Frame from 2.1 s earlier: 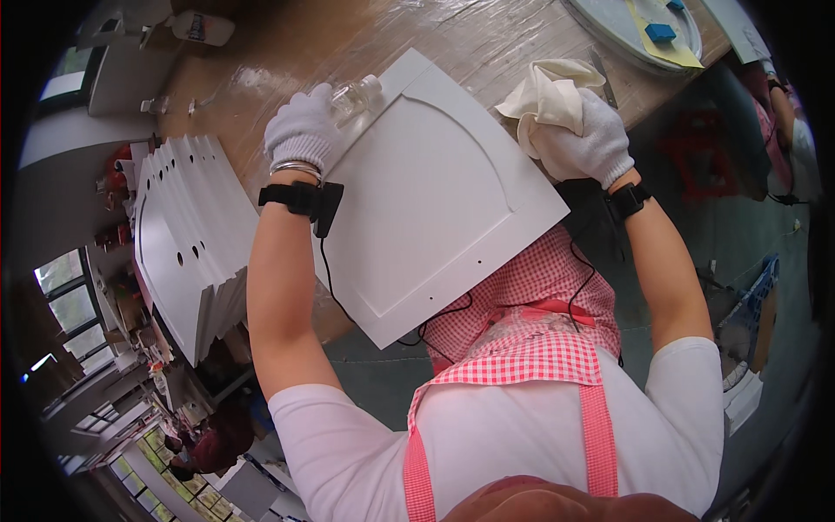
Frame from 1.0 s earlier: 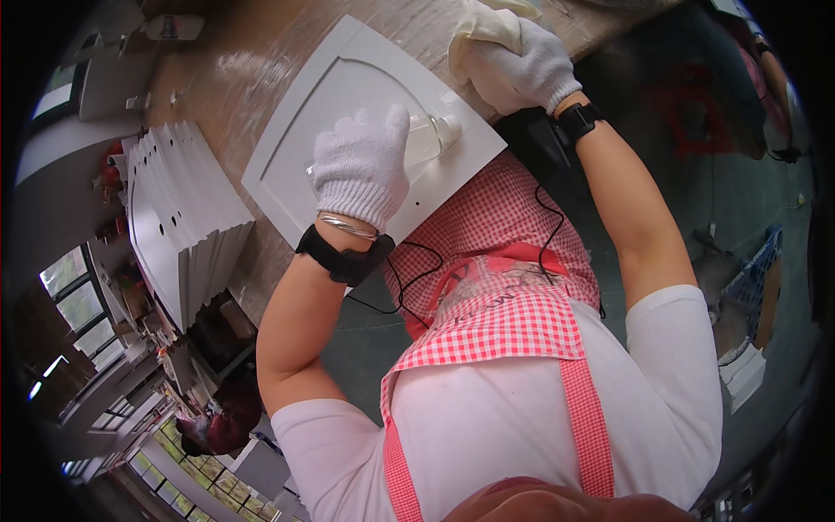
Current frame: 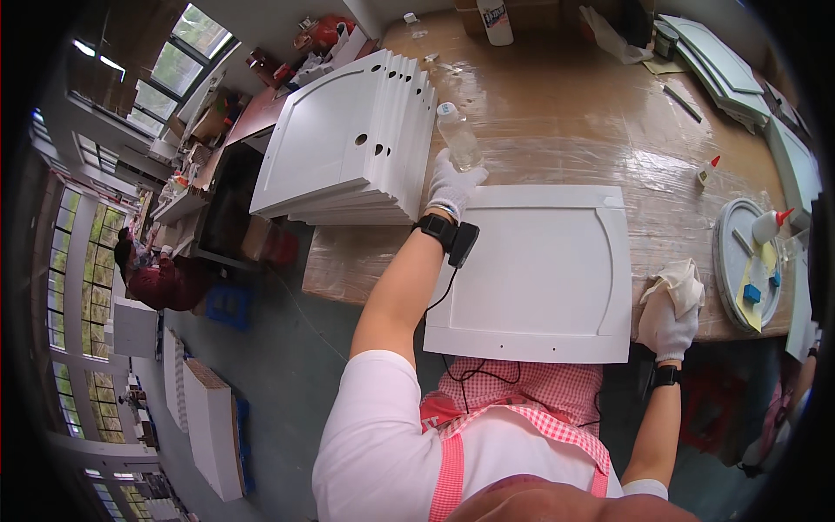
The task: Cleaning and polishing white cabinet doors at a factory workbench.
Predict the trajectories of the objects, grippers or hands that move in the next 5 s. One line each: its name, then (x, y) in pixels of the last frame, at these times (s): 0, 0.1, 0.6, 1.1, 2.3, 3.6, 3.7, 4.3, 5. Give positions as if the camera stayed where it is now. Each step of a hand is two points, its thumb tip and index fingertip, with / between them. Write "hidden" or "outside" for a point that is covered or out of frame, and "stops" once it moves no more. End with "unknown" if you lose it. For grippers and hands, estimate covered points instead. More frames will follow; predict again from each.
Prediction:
cream wiping cloth: (677, 283) (681, 288) (647, 300) (650, 261) (649, 261) (639, 179) (638, 178) (636, 318) (597, 319)
left hand: (486, 178)/(451, 152) (491, 219)/(460, 182) (458, 312)/(439, 275) (460, 317)/(445, 283) (454, 324)/(447, 289) (456, 314)/(456, 285) (452, 313)/(451, 284) (452, 295)/(447, 267) (467, 294)/(458, 266)
right hand: (669, 299)/(685, 287) (671, 298)/(689, 286) (646, 337)/(654, 319) (629, 290)/(638, 283) (631, 260)/(639, 251) (615, 192)/(619, 188) (614, 189)/(614, 186) (633, 323)/(636, 318) (597, 321)/(604, 322)

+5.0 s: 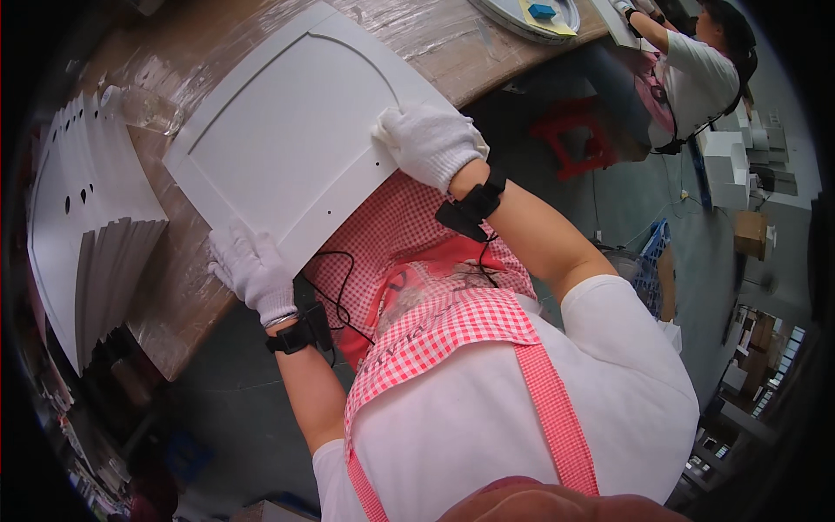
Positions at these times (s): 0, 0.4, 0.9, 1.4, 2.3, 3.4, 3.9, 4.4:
cream wiping cloth: (386, 130) (409, 98) (398, 113) (354, 158) (381, 133) (323, 200) (320, 207) (314, 195)
left hand: (259, 235)/(231, 222) (244, 238)/(220, 225) (239, 247)/(211, 239) (241, 253)/(218, 243) (252, 249)/(229, 237) (248, 247)/(229, 232) (246, 245)/(229, 231) (256, 255)/(236, 237)
right hand: (387, 131)/(395, 127) (418, 112)/(418, 107) (407, 132)/(406, 129) (366, 171)/(367, 164) (376, 155)/(382, 147) (336, 216)/(333, 203) (332, 224)/(327, 211) (328, 216)/(326, 205)

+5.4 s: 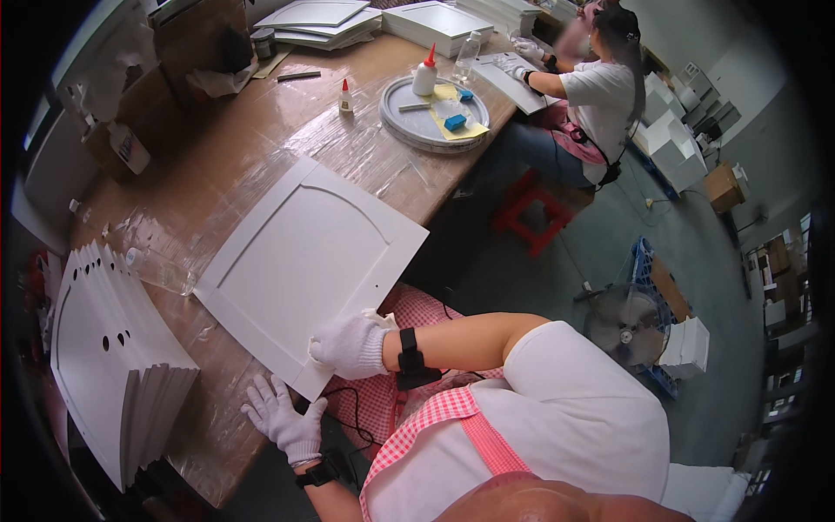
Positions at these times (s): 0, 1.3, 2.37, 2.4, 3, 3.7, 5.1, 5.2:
cream wiping cloth: (318, 346) (343, 345) (316, 352) (314, 349) (341, 340) (356, 333) (320, 326) (311, 335)
right hand: (337, 362)/(328, 351) (309, 390)/(305, 380) (329, 372)/(325, 357) (329, 370)/(324, 355) (303, 386)/(301, 376) (324, 381)/(322, 372) (332, 345)/(330, 339) (327, 345)/(326, 337)

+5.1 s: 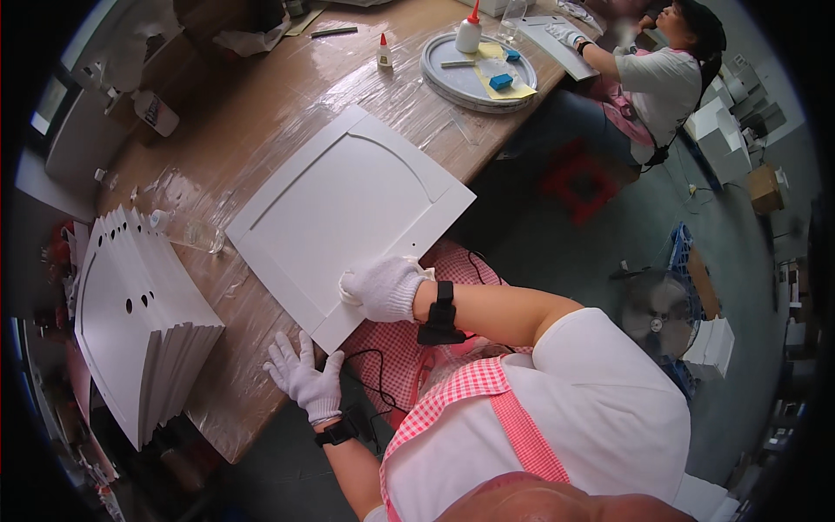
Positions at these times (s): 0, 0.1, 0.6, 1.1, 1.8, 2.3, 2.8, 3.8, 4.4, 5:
cream wiping cloth: (348, 286) (338, 294) (342, 285) (361, 258) (328, 280) (328, 296) (377, 293) (413, 204) (408, 202) (417, 211)
left hand: (340, 356)/(303, 334) (339, 357)/(301, 335) (342, 355)/(303, 333) (341, 355)/(302, 334) (337, 351)/(299, 331) (337, 353)/(299, 331) (338, 350)/(299, 329) (327, 347)/(297, 333) (286, 337)/(265, 328) (291, 351)/(269, 340)
right hand: (359, 306)/(358, 299) (355, 305)/(355, 298) (358, 301)/(357, 294) (367, 276)/(366, 268) (348, 289)/(346, 281) (343, 311)/(338, 300) (333, 327)/(333, 318) (416, 208)/(417, 203) (411, 204)/(414, 197) (411, 202)/(427, 207)

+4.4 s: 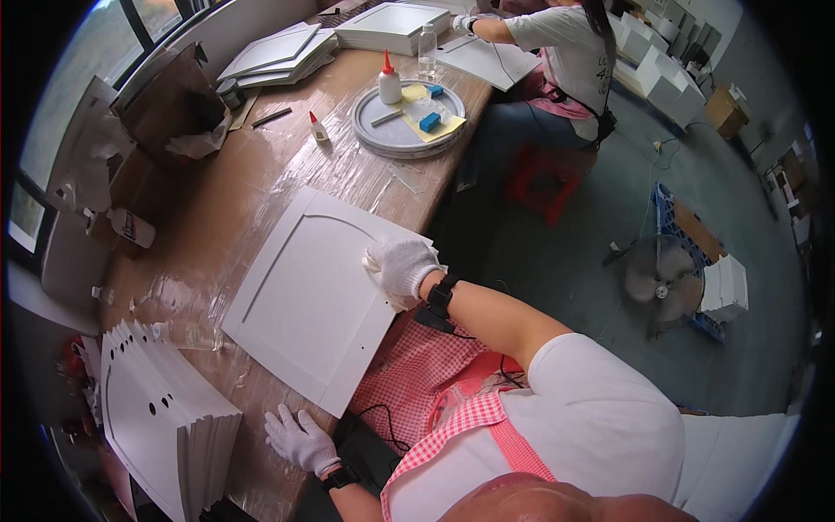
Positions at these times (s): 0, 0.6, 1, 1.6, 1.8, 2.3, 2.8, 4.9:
left hand: (300, 413)/(280, 408) (308, 424)/(286, 418) (313, 422)/(294, 421) (303, 416)/(285, 415) (303, 417)/(286, 416) unknown
right hand: (378, 269)/(380, 262) (377, 268)/(393, 268) (382, 273)/(394, 271) (380, 271)/(390, 272) (376, 271)/(389, 272) (378, 272)/(389, 272) (374, 272)/(391, 273) (373, 284)/(379, 276)

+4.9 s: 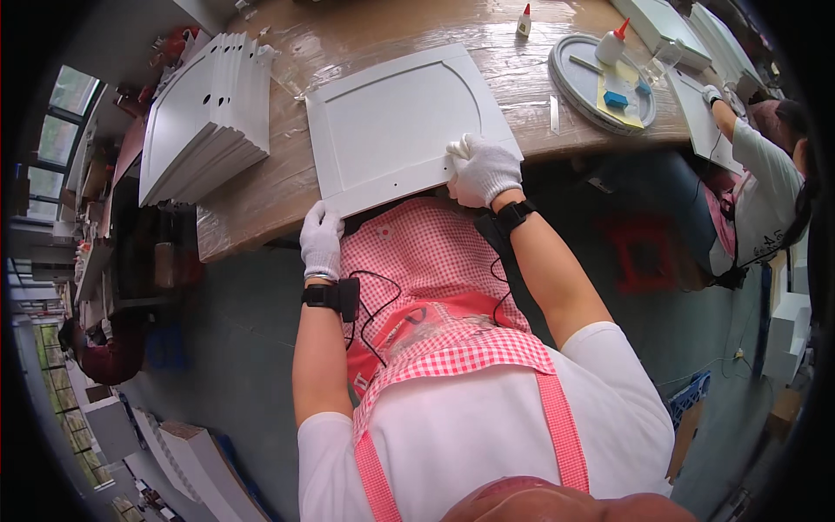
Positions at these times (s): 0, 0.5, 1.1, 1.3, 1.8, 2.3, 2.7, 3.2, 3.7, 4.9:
clear plastic bottle with white cap: (286, 74) (286, 74) (286, 74) (286, 74) (286, 74) (290, 86) (304, 187) (319, 235) (313, 224) (268, 144)
cream wiping cloth: (458, 154) (471, 203) (318, 166) (354, 218) (459, 100) (458, 109) (444, 102) (449, 105) stops
white cabinet door with arched panel: (404, 128) (410, 142) (420, 172) (409, 170) (403, 180) stops
left hand: (332, 211)/(326, 204) (361, 231)/(346, 219) (370, 249)/(366, 237) (366, 246)/(358, 234) (304, 157)/(291, 146) (297, 83)/(281, 78) (300, 192)/(309, 184) (314, 229)/(340, 233) (308, 215)/(326, 214) (298, 214)/(288, 206)
right hand: (456, 153)/(466, 154) (459, 185)/(462, 183) (322, 173)/(327, 163) (360, 219)/(352, 212) (452, 105)/(461, 101) (442, 128)/(444, 113) (440, 110)/(444, 105) (445, 108)/(451, 96) (445, 107)/(451, 97) (435, 104)/(442, 106)

